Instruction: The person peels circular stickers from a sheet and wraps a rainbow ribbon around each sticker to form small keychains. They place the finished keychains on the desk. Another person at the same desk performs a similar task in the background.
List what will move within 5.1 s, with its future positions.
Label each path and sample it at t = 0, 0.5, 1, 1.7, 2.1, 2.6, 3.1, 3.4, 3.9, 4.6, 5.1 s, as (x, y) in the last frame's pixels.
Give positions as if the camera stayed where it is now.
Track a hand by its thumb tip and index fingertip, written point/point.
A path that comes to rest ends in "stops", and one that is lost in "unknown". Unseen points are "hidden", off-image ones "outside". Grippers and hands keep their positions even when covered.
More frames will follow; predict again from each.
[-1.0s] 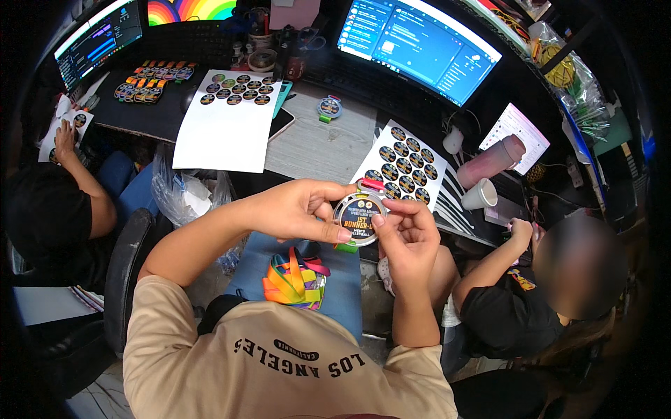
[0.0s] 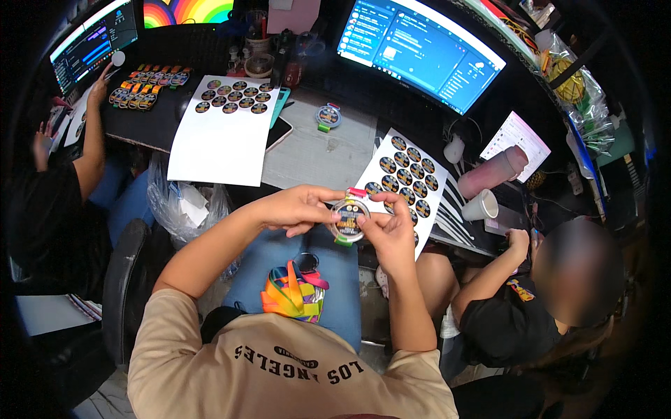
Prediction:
silver medal with sticker and folded ribbon: (349, 219) (351, 127) (347, 122) stops
silver medal with loose rainbow ribbon: (307, 262) (307, 262) (307, 262) (307, 262) (307, 262) (307, 262) (308, 263) (316, 267) (357, 267) hidden hidden
left hand: (336, 216)/(348, 200) (352, 172)/(353, 150) (350, 161)/(348, 144) (334, 156)/(334, 138) (334, 156)/(335, 142) (346, 209)/(352, 203) (290, 266)/(303, 258) (293, 301)/(301, 289) (369, 248)/(370, 243) (403, 248)/(408, 238) (405, 247)/(408, 242)
right hand: (362, 216)/(375, 196) (356, 127)/(362, 123) (352, 125)/(356, 122) (352, 123)/(356, 121) (354, 121)/(357, 120) (413, 195)/(413, 192) (330, 279)/(324, 266) (322, 267)/(319, 262) (400, 254)/(403, 247) (418, 240)/(420, 234) (417, 239)/(420, 235)

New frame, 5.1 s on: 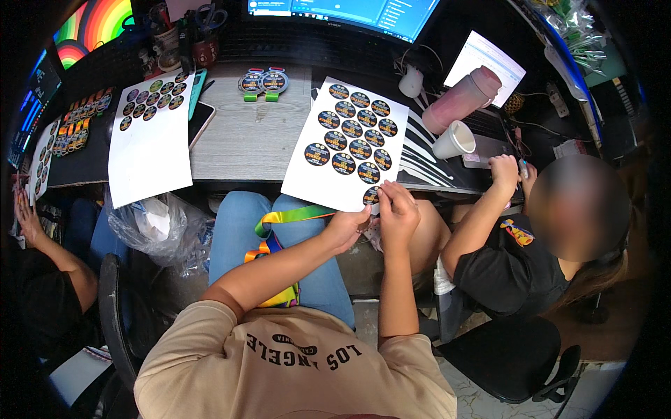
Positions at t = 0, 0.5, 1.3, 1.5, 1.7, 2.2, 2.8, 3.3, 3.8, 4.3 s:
silver medal with loose rainbow ribbon: hidden hidden hidden hidden hidden hidden (312, 241) (273, 232) stops
round black runner-up sticker: (372, 197) (372, 196) (369, 196) (369, 197) (369, 198) (373, 206) (386, 216) (271, 244) (263, 239) (263, 240)
left hand: (371, 203)/(374, 197) (372, 203)/(375, 192) (355, 184)/(376, 183) (355, 184)/(377, 183) (355, 184)/(378, 183) (357, 182)/(382, 184) (289, 204)/(318, 217) (240, 190)/(290, 202) stops
right hand: (383, 193)/(385, 187) (381, 196)/(382, 189) (380, 201)/(381, 193) (380, 204)/(380, 195) (381, 205)/(379, 195) (384, 212)/(395, 205) (403, 224)/(428, 214) (298, 236)/(308, 190) (291, 235)/(309, 197) (291, 235)/(307, 200)

